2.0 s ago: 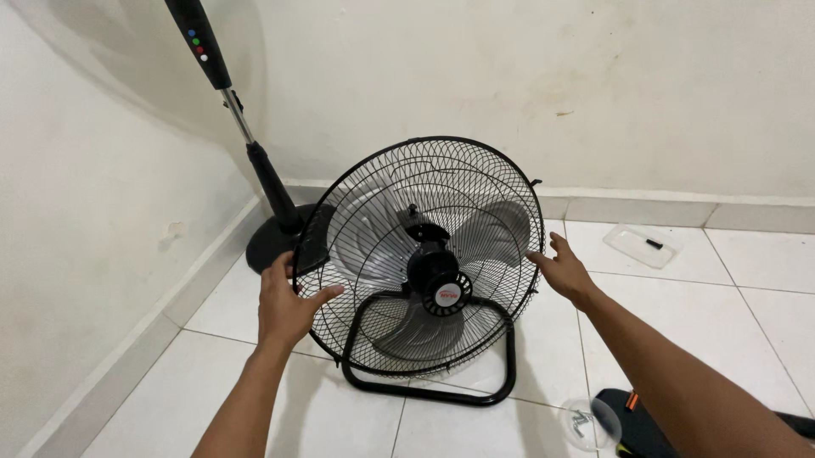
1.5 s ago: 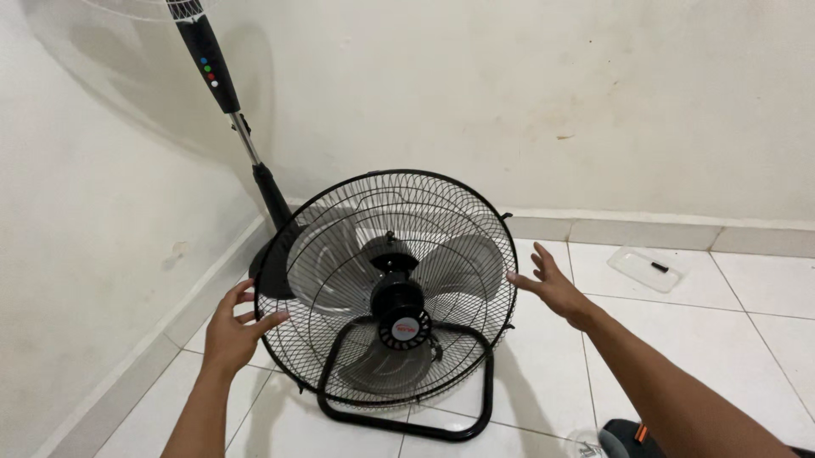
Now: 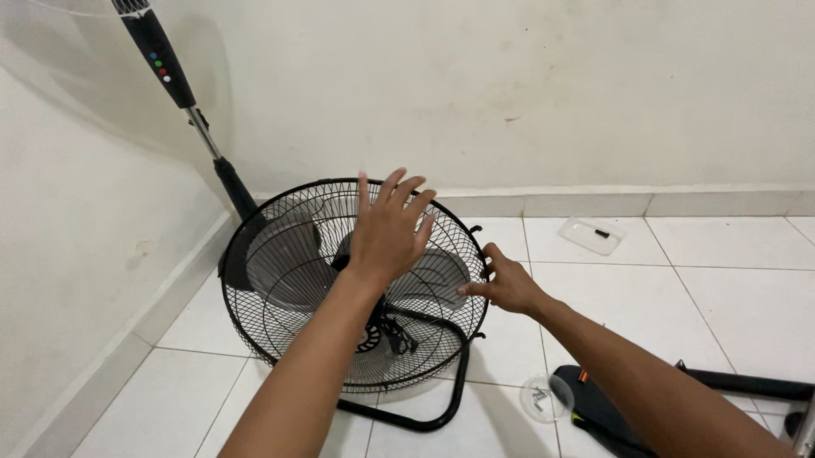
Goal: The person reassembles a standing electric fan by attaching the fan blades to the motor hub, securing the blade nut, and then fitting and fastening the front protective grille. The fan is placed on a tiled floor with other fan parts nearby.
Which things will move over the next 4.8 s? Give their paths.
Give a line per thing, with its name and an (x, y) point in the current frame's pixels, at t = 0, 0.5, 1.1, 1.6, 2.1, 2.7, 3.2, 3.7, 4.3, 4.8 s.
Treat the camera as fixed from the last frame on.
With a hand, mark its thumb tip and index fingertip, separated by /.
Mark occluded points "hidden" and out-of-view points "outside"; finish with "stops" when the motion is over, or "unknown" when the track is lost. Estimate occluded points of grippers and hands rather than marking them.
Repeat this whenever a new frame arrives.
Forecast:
black floor fan with wire grille: (357, 293) (357, 296) (353, 297) (361, 299) (356, 301) (355, 307) (346, 311) (353, 328) (360, 318) (387, 290)
left hand: (430, 220)/(428, 195) (436, 217)/(441, 222) (436, 218)/(440, 224) (436, 219)/(441, 225) (443, 289)/(438, 192) (404, 303)/(422, 205) (390, 266)/(342, 182) (233, 282)/(225, 280) (252, 265)/(239, 264) (262, 262)/(229, 257)
right hand: (458, 292)/(480, 259) (468, 272)/(483, 266) (486, 232)/(480, 268) (481, 227)/(484, 269) (479, 229)/(481, 271) (469, 230)/(470, 281) (462, 233)/(464, 281) (423, 294)/(409, 287) (421, 357)/(422, 271) (461, 278)/(472, 240)

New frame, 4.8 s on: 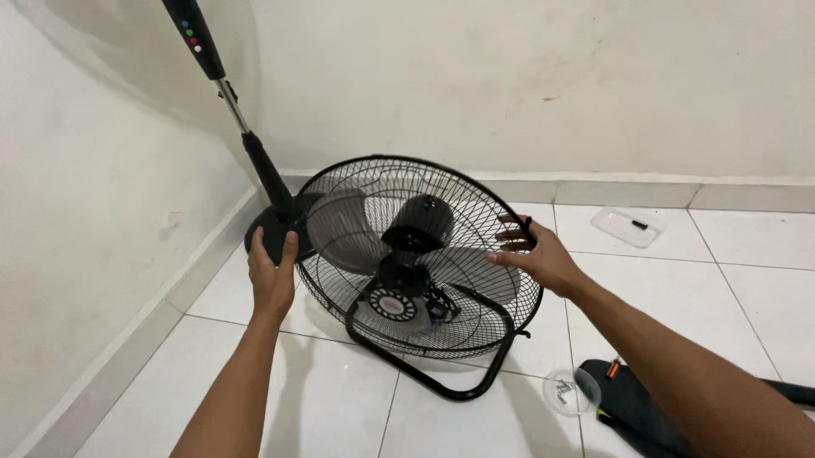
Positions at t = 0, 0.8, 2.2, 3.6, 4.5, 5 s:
black floor fan with wire grille: (414, 267) (437, 235) (441, 241) (433, 289) stops
left hand: (293, 234)/(259, 228) (351, 250)/(315, 259) (317, 233)/(343, 249) (501, 254)/(493, 164) (493, 249)/(486, 166) (509, 237)/(483, 168)
right hand: (490, 258)/(501, 220) (520, 233)/(533, 206) (536, 253)/(561, 212) (522, 258)/(532, 220) (526, 276)/(527, 223) (532, 258)/(539, 219)

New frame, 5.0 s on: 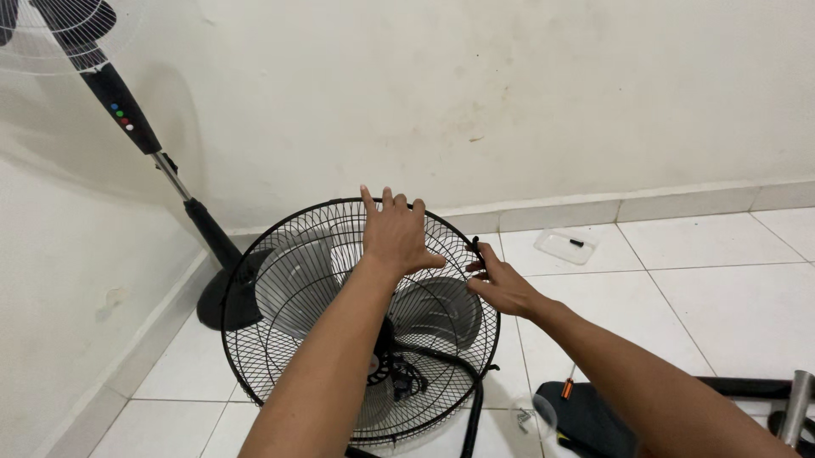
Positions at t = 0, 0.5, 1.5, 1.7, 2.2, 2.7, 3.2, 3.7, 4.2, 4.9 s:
black floor fan with wire grille: (364, 328) (363, 324) (365, 326) (360, 326) (365, 316) (370, 313) (370, 313) (365, 313) (366, 312) (360, 324)
left hand: (444, 267)/(413, 205) (445, 266)/(431, 213) (448, 266)/(437, 213) (448, 266)/(449, 219) (351, 286)/(299, 227) (313, 280)/(246, 248) (308, 287)/(246, 255) (302, 284)/(243, 252) (303, 292)/(245, 256) (509, 322)/(503, 321)
right hand: (471, 285)/(474, 247) (471, 283)/(476, 230) (474, 291)/(471, 235) (488, 295)/(483, 245) (513, 320)/(514, 328) (488, 341)/(483, 354) (498, 333)/(490, 341) (495, 344)/(492, 357) (489, 346)/(494, 351) (486, 371)/(477, 366)

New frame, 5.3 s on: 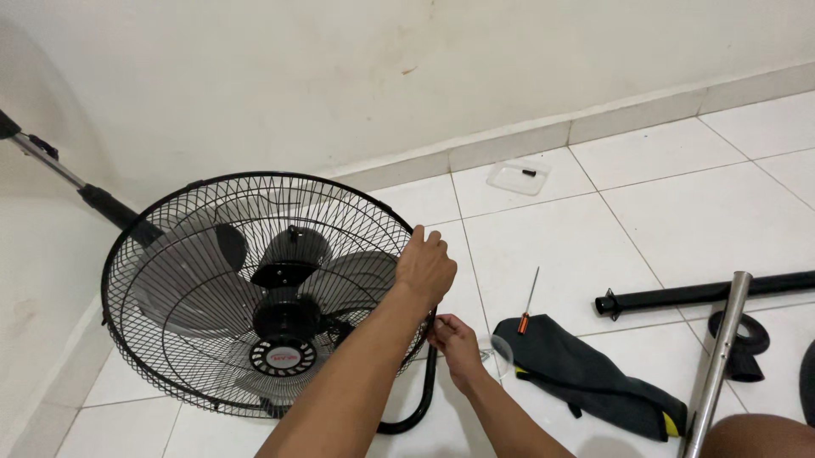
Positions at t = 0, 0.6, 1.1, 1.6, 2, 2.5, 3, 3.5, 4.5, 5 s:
black floor fan with wire grille: (278, 305) (276, 309) (271, 306) (270, 309) (270, 308) (271, 308) (266, 309) (247, 317) (185, 333) (170, 331)
left hand: (441, 274)/(435, 278) (430, 280)/(427, 281) (424, 275)/(419, 279) (425, 272)/(418, 277) (421, 273)/(415, 277) (425, 276)/(419, 278) (421, 276)/(415, 279) (432, 279)/(426, 270) (137, 344)/(84, 327) (131, 353)/(75, 335)
right hand: (436, 320)/(428, 324) (434, 320)/(425, 320) (434, 313)/(420, 327) (433, 311)/(416, 322) (434, 323)/(413, 332) (439, 312)/(402, 329) (430, 309)/(405, 330) (423, 308)/(406, 334) (344, 258)/(329, 192) (328, 253)/(314, 192)

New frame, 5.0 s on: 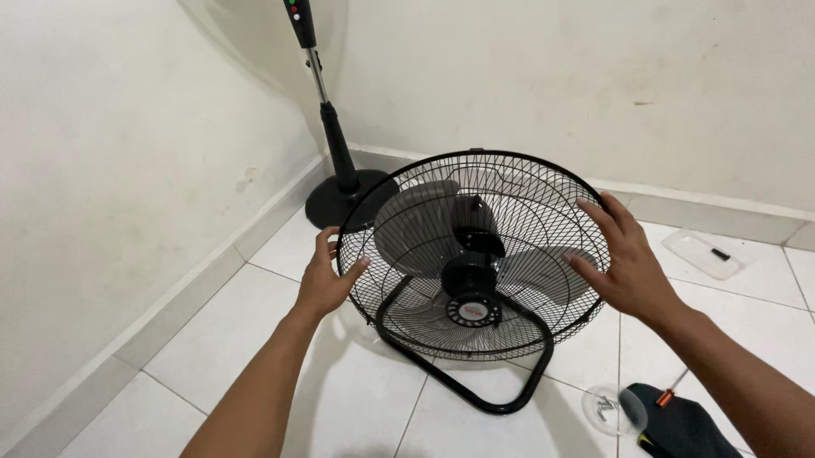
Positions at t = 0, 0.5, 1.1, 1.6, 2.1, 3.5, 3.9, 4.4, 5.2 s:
black floor fan with wire grille: (472, 267) (494, 256) (502, 250) (505, 247) (511, 243) (508, 246) (505, 247) (502, 246) (508, 242)
left hand: (367, 262)/(336, 229) (389, 231)/(362, 198) (403, 202)/(380, 179) (408, 233)/(368, 204) (391, 301)/(396, 289) (386, 300)/(389, 299) (389, 304)/(395, 305) (390, 304)/(393, 310) (395, 307)/(394, 301)
right hand: (566, 261)/(581, 203) (595, 199)/(612, 166) (606, 192)/(630, 163) (610, 215)/(642, 175) (604, 225)/(649, 171) (603, 230)/(648, 177) (600, 229)/(646, 177) (595, 221)/(643, 185) (593, 237)/(648, 187)

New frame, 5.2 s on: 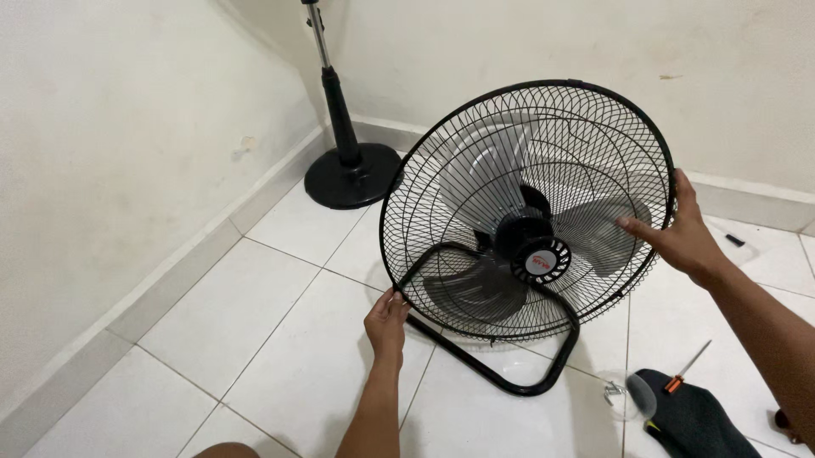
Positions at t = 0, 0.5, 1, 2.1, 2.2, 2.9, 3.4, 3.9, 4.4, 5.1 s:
left hand: (398, 294)/(397, 287) (391, 291)/(396, 291) (394, 291)/(396, 295) (397, 301)/(400, 291) (395, 301)/(394, 289) (419, 326)/(440, 328) (433, 330)/(443, 329) (468, 346)/(458, 335) (471, 346)/(470, 343) (439, 334)/(439, 325)
right hand: (618, 227)/(680, 173) (620, 229)/(683, 175) (619, 229)/(686, 180) (613, 229)/(684, 180) (614, 231)/(685, 182) (671, 225)/(687, 227) (657, 267)/(622, 278) (505, 366)/(494, 360) (494, 351)/(484, 352) (504, 346)/(496, 339)

